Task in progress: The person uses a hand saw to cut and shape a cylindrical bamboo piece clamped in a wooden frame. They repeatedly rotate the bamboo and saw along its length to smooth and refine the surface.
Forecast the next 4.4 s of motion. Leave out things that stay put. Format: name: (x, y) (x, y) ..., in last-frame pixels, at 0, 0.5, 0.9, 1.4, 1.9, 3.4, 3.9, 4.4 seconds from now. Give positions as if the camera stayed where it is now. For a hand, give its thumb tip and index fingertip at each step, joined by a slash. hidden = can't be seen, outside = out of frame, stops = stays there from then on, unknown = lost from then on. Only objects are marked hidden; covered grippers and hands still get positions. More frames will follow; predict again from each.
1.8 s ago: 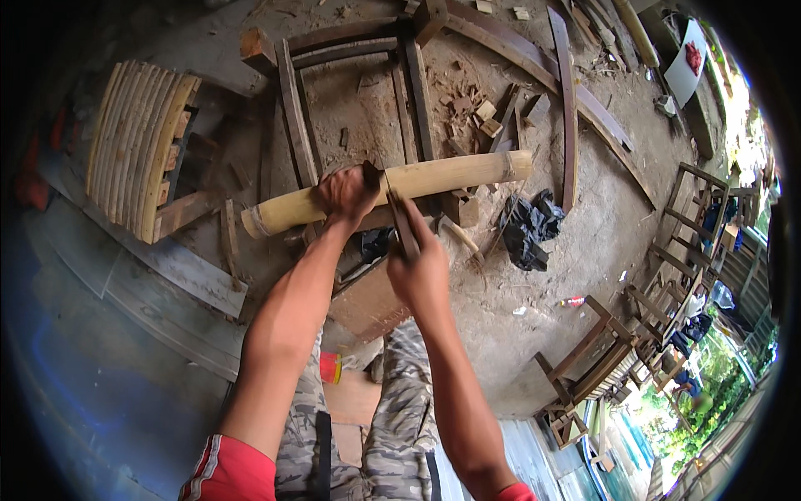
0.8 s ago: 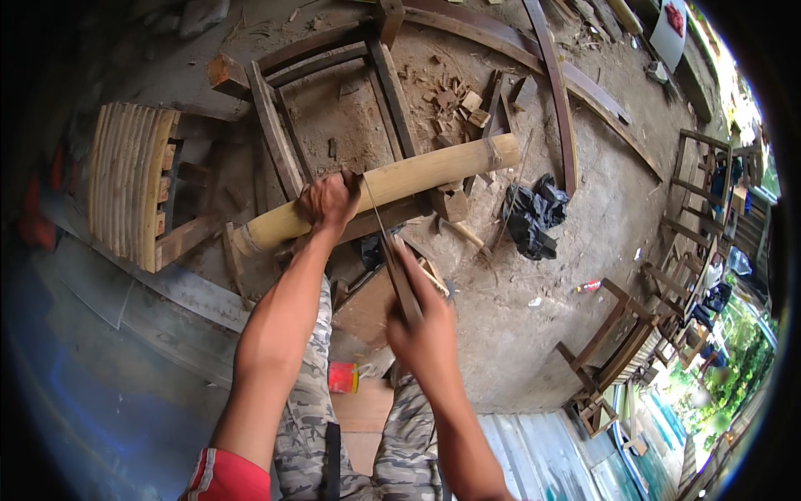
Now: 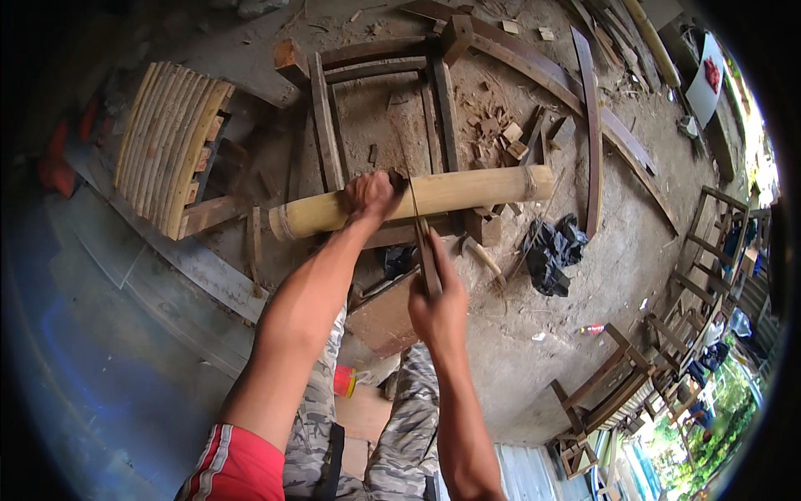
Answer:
hand saw with wooden handle: (418, 223) (424, 220) (434, 225) (426, 248) (429, 245) (430, 261) (432, 250) (429, 249)
left hand: (397, 179)/(384, 189) (384, 173)/(375, 183) (400, 177)/(387, 193) (401, 168)/(385, 174) (397, 226)/(395, 174) (399, 229)/(400, 179) stops
right hand: (425, 285)/(438, 238) (419, 281)/(434, 233) (432, 291)/(450, 242) (424, 332)/(445, 286) (434, 328)/(451, 269) (444, 343)/(453, 285) stops

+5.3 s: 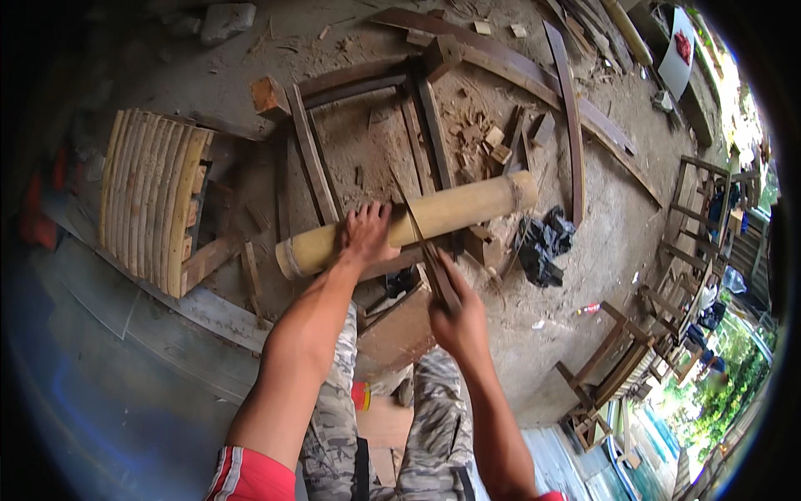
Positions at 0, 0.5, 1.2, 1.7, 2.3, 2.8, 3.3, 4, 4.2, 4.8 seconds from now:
hand saw with wooden handle: (419, 235) (416, 229) (446, 310) (449, 322) (412, 238) (414, 225) (417, 230) (415, 227) (434, 272) (428, 265)
left hand: (394, 249)/(389, 202) (394, 252)/(387, 207) (400, 246)/(386, 199) (376, 254)/(367, 203) (379, 261)/(370, 212) (377, 257)/(369, 209) (391, 254)/(377, 211) (399, 251)/(382, 204) stops
right hand: (437, 306)/(441, 260) (426, 291)/(437, 256) (452, 383)/(471, 349) (454, 395)/(467, 358) (415, 290)/(425, 247) (420, 276)/(428, 232) (425, 280)/(431, 240) (425, 280)/(431, 237) (449, 347)/(457, 303) (443, 338)/(449, 292)

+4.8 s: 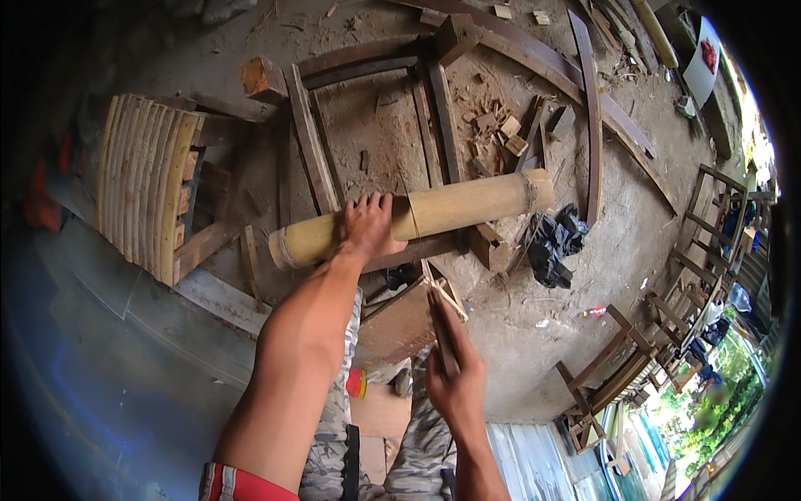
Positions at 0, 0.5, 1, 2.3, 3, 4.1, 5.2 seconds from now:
hand saw with wooden handle: (425, 267) (423, 263) (424, 249) (432, 275) (439, 272) (413, 207) (417, 207)
right hand: (436, 346)/(445, 298) (431, 330)/(439, 282) (431, 318)/(439, 275) (439, 336)/(447, 301) (453, 341)/(461, 301) (426, 261)/(428, 221) (423, 248)/(428, 212)

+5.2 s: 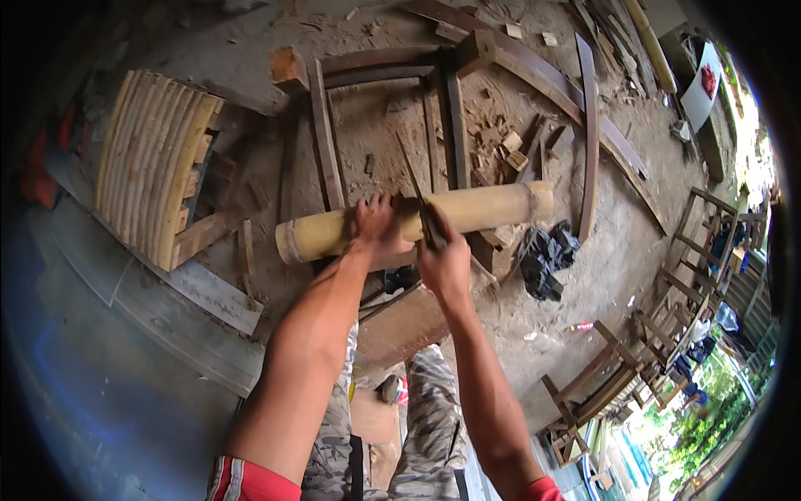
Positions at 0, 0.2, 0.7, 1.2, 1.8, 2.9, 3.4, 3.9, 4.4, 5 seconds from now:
thick bamboo tube: (417, 218) (413, 213) (417, 212) (418, 211) (418, 216) (422, 236) (427, 235) (427, 232) (420, 225) (427, 231)
hand saw with wooden handle: (422, 203) (429, 241) (421, 229) (426, 232) (419, 226) (432, 284) (441, 292) (438, 296) (433, 283) (430, 255)
left hand: (407, 249)/(399, 201) (403, 239)/(390, 193) (398, 241)/(386, 191) (397, 240)/(385, 192) (401, 232)/(383, 185) (395, 227)/(377, 178) (398, 185)/(375, 167) (386, 161)/(366, 160) (390, 160)/(369, 158) (391, 171)/(372, 168)
right hand: (426, 242)/(431, 209) (439, 305)/(448, 266) (420, 283)/(437, 243) (428, 297)/(441, 257) (415, 272)/(431, 248) (427, 338)/(444, 314) (437, 330)/(456, 304) (430, 328)/(447, 309) (430, 332)/(445, 308) (422, 292)/(442, 267)

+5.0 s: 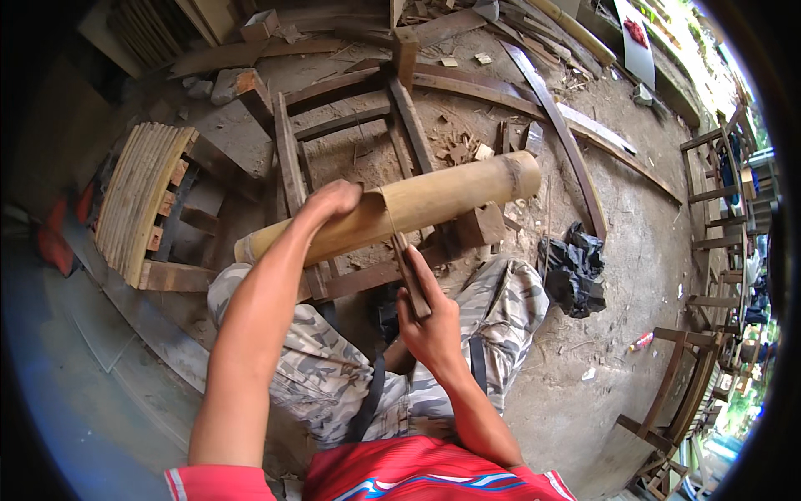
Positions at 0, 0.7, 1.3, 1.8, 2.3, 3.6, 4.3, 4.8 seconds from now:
thick bamboo tube: (388, 210) (386, 212) (389, 218) (380, 215) (380, 215) (343, 202) (352, 202) (352, 205)
hand saw with wooden handle: (396, 233) (392, 231) (400, 241) (399, 233) (403, 224) (348, 220) (357, 222) (391, 219)
upturned wooden chair frame: (354, 182) (354, 182) (354, 182) (362, 175) (366, 174) (333, 174) stops
left hand: (355, 187)/(342, 197) (359, 179)/(344, 185) (364, 178)/(354, 177) (368, 177)/(345, 161) (317, 175)/(290, 147) (342, 245)/(309, 214) (362, 229)/(342, 206) (364, 228)/(341, 200)
right hand: (402, 294)/(414, 243) (389, 291)/(395, 252) (390, 293)/(393, 270) (397, 293)/(401, 268) (408, 293)/(411, 270) (359, 278)/(353, 244) (371, 285)/(369, 254) (392, 282)/(394, 248)

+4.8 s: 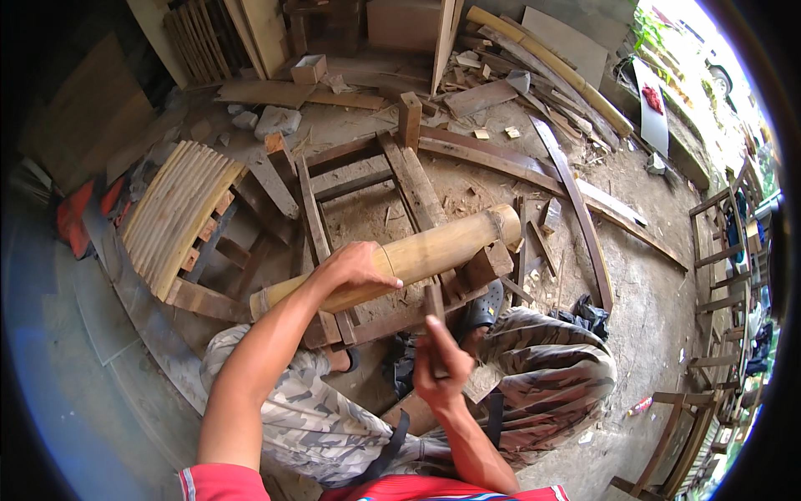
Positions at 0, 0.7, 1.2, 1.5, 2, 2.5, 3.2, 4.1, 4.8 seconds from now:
hand saw with wooden handle: (429, 286) (532, 254) (503, 253) (473, 263) (454, 286) (471, 282) (475, 270) (418, 322) (432, 321)
left hand: (395, 288)/(375, 259) (326, 239)/(297, 217) (347, 241)/(326, 223) (347, 247)/(337, 207) (385, 265)/(358, 252) (395, 289)/(374, 248) (434, 223)/(414, 226) (385, 306)/(365, 255) (396, 303)/(366, 264)
right hand: (423, 341)/(430, 311) (520, 337)/(535, 313) (502, 340)/(516, 313) (483, 351)/(494, 324) (460, 359)/(470, 333) (474, 357)/(485, 332) (478, 356)/(490, 329) (433, 407)/(447, 372) (446, 407)/(460, 374)

